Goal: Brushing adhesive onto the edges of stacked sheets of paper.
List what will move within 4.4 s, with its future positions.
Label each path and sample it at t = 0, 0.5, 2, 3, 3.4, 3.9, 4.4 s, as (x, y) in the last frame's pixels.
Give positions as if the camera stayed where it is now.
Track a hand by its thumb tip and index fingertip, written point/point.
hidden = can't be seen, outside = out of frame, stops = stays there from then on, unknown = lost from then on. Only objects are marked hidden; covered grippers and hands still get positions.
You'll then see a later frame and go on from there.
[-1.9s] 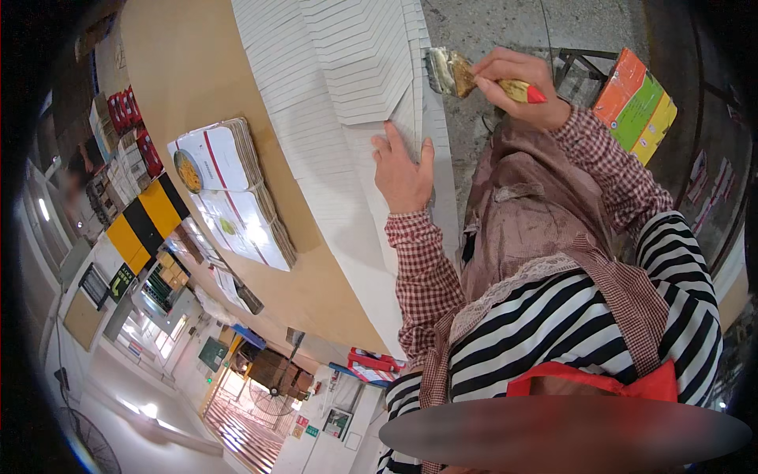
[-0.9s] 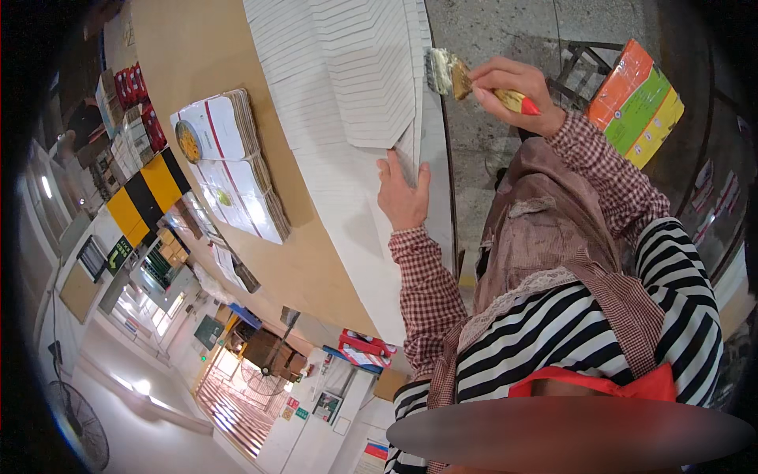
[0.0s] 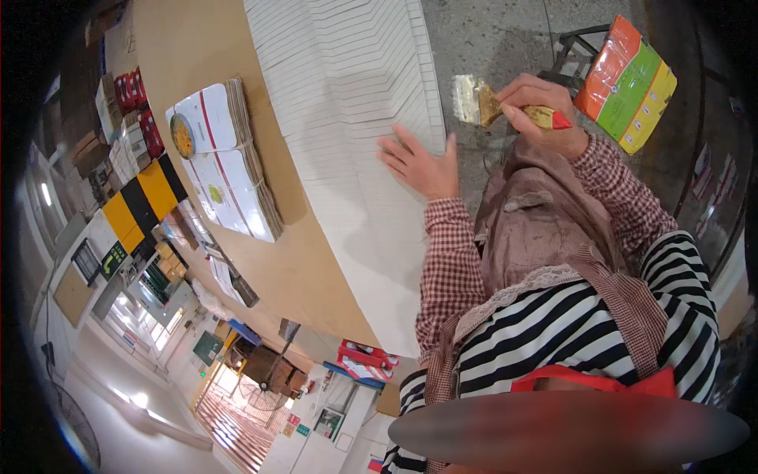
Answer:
glue brush with yellow, red-tipped handle: (503, 107) (485, 102) (481, 157) (544, 171) (511, 197) (485, 191) (489, 210)
left hand: (451, 136)/(394, 129) (433, 174)/(392, 154) (435, 205)/(403, 183) (456, 203)/(407, 202) (442, 215)/(406, 202) stops
right hand: (508, 112)/(512, 108) (486, 107)/(490, 104) (482, 163)/(485, 159) (560, 180)/(554, 175) (519, 201)/(516, 196) (492, 194)/(494, 191) (495, 214)/(496, 211)

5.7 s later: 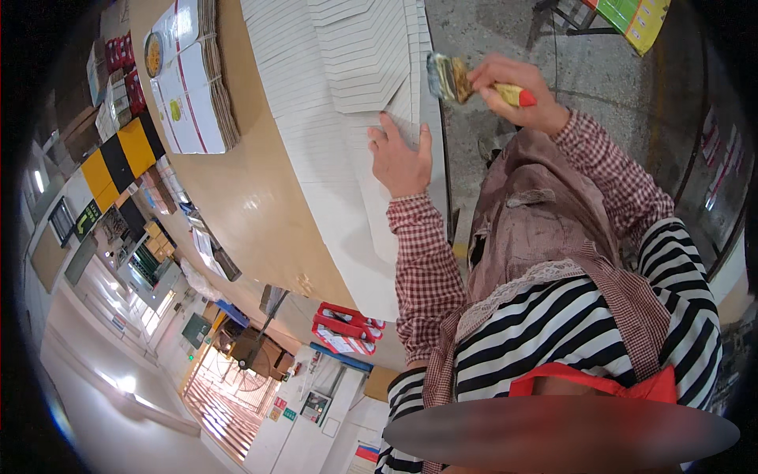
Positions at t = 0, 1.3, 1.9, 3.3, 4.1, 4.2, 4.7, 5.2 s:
glue brush with yellow, red-tipped handle: (476, 85) (477, 141) (489, 151) outside hidden hidden hidden hidden
left hand: (428, 129)/(382, 115) (429, 164)/(388, 144) (432, 188)/(391, 172) (395, 170)/(377, 167) (300, 6)/(275, 36) outside/(290, 30) outside outside
right hand: (484, 89)/(484, 84) (485, 149)/(484, 146) (496, 159)/(497, 155) unknown

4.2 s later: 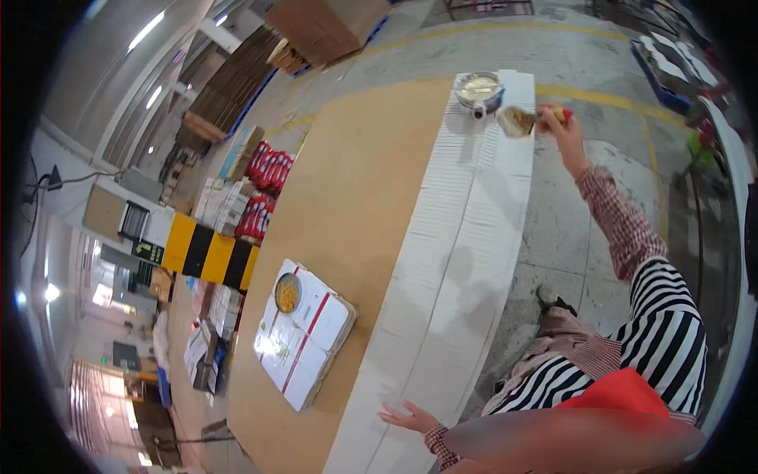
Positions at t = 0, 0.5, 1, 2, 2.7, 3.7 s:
glue brush with yellow, red-tipped handle: (533, 120) (474, 83) (475, 82) (481, 81) (489, 88) (339, 450)
left hand: (404, 400)/(384, 404) (451, 384)/(428, 395) (467, 386)/(445, 399) (475, 385)/(453, 400) (460, 456)/(446, 468) outside
right hand: (546, 110)/(540, 106) (471, 79)/(472, 77) (465, 79)/(470, 76) (471, 78)/(472, 76) (505, 76)/(495, 81) (348, 445)/(347, 449)

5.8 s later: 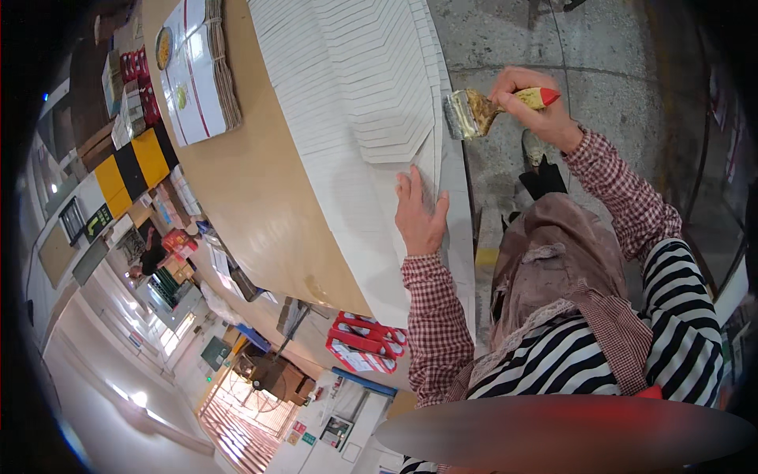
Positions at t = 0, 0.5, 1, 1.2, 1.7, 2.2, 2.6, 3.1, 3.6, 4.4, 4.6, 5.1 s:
glue brush with yellow, red-tipped handle: (497, 107) (505, 116) (497, 85) (502, 125) (504, 151) (513, 174) (525, 169) (501, 179) (506, 206) (503, 203) (505, 232) (510, 246)
right hand: (502, 99)/(503, 101) (508, 106)/(509, 108) (505, 78)/(504, 83) (502, 110)/(503, 113) (505, 142)/(509, 143) (514, 169)/(519, 171) (528, 162)/(532, 166) (503, 175)/(508, 175) (508, 203)/(510, 203) (506, 201)/(509, 199) (505, 230)/(508, 228) (512, 246)/(515, 244)

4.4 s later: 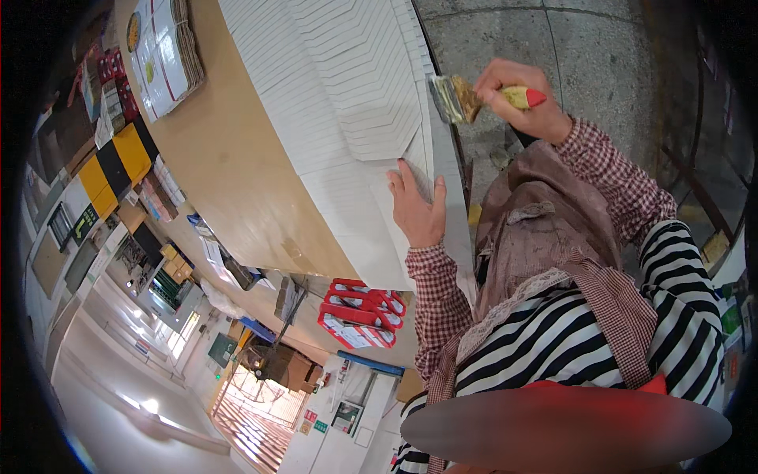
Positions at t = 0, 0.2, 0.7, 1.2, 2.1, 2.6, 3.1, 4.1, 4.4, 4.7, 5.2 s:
glue brush with yellow, red-tipped handle: (484, 98) (493, 133) (502, 153) (507, 144) (499, 200) (514, 200) (497, 213) (518, 237) (500, 225) (503, 252) (509, 265)
left hand: (441, 180)/(398, 162) (440, 179)/(398, 161) (447, 171)/(402, 156) (452, 200)/(405, 189) (448, 201)/(408, 184) (464, 218)/(418, 216) (452, 232)/(417, 214) (467, 244)/(422, 248) (456, 256)/(422, 244) (454, 256)/(424, 245) (462, 247)/(424, 240)
right hand: (486, 94)/(490, 94) (492, 129)/(496, 128) (504, 152)/(507, 150) (511, 141)/(513, 140) (502, 198)/(507, 196) (519, 197)/(521, 194) (500, 212)/(503, 211) (520, 236)/(522, 236) (502, 225)/(506, 224) (505, 251)/(508, 250) (510, 266)/(513, 264)

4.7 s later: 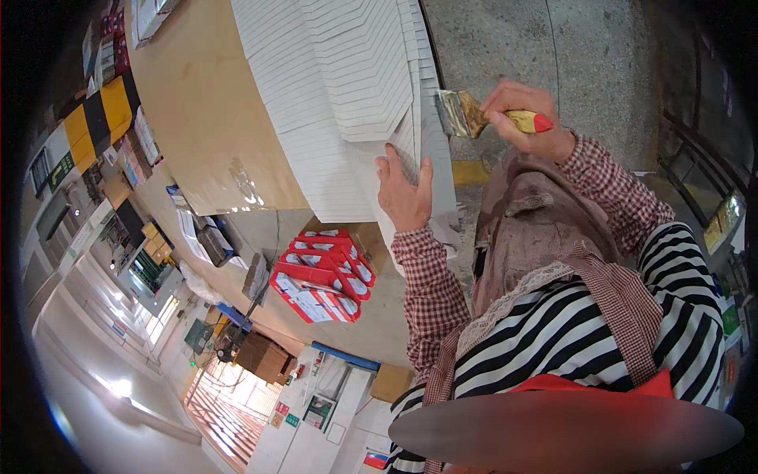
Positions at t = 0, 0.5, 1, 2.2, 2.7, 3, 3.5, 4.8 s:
glue brush with yellow, red-tipped handle: (490, 116) (502, 144) (505, 151) (510, 193) (500, 186) (489, 187) (495, 209) (502, 207)
left hand: (426, 160)/(388, 149) (437, 153)/(387, 142) (446, 183)/(395, 170) (454, 179)/(405, 170) (442, 209)/(402, 187) (439, 211)/(405, 186) (449, 205)/(414, 183) (447, 225)/(420, 198)
right hand: (493, 114)/(497, 113) (503, 144)/(507, 144) (507, 150)/(512, 149) (515, 194)/(517, 192) (503, 183)/(507, 183) (491, 187)/(494, 185) (497, 209)/(502, 208) (507, 209)/(506, 205)

